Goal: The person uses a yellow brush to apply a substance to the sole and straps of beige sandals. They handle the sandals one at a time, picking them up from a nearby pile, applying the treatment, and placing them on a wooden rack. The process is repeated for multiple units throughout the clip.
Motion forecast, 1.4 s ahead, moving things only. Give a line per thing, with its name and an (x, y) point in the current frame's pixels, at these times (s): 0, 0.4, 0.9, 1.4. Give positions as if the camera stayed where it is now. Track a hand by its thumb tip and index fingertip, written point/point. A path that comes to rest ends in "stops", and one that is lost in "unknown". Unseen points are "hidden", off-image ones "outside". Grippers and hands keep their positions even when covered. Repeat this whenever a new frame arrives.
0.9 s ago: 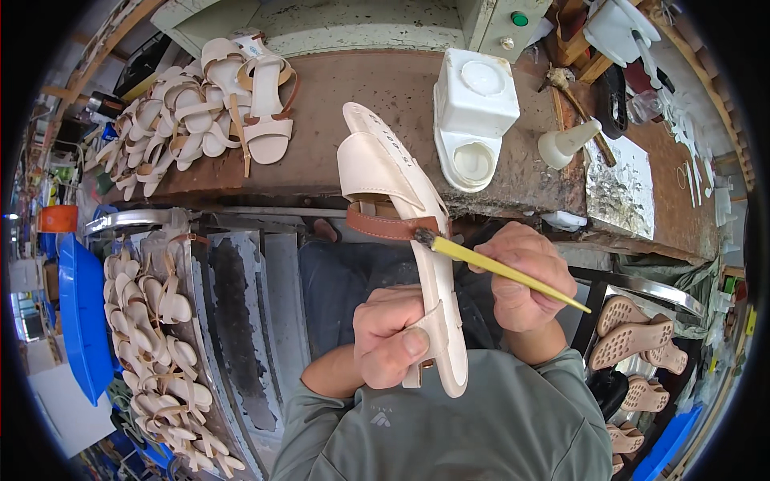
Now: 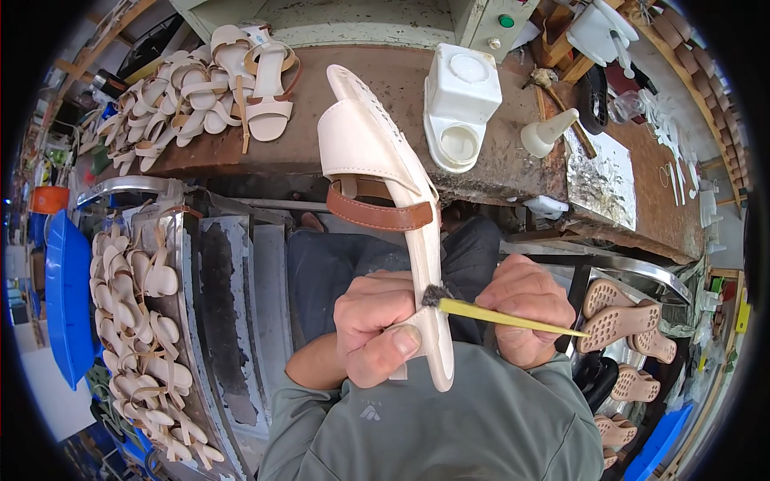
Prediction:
beige sandal with brown strap: (407, 216) (401, 223) (408, 240) (408, 245)
yellow-handled brush: (503, 317) (507, 349) (529, 312) (547, 263)
left hand: (415, 340)/(420, 333) (407, 346)/(414, 340) (420, 369)/(408, 364) (407, 369)/(412, 360)
right hand: (487, 321)/(497, 304) (490, 355)/(496, 340) (513, 321)/(521, 302) (533, 271)/(537, 251)

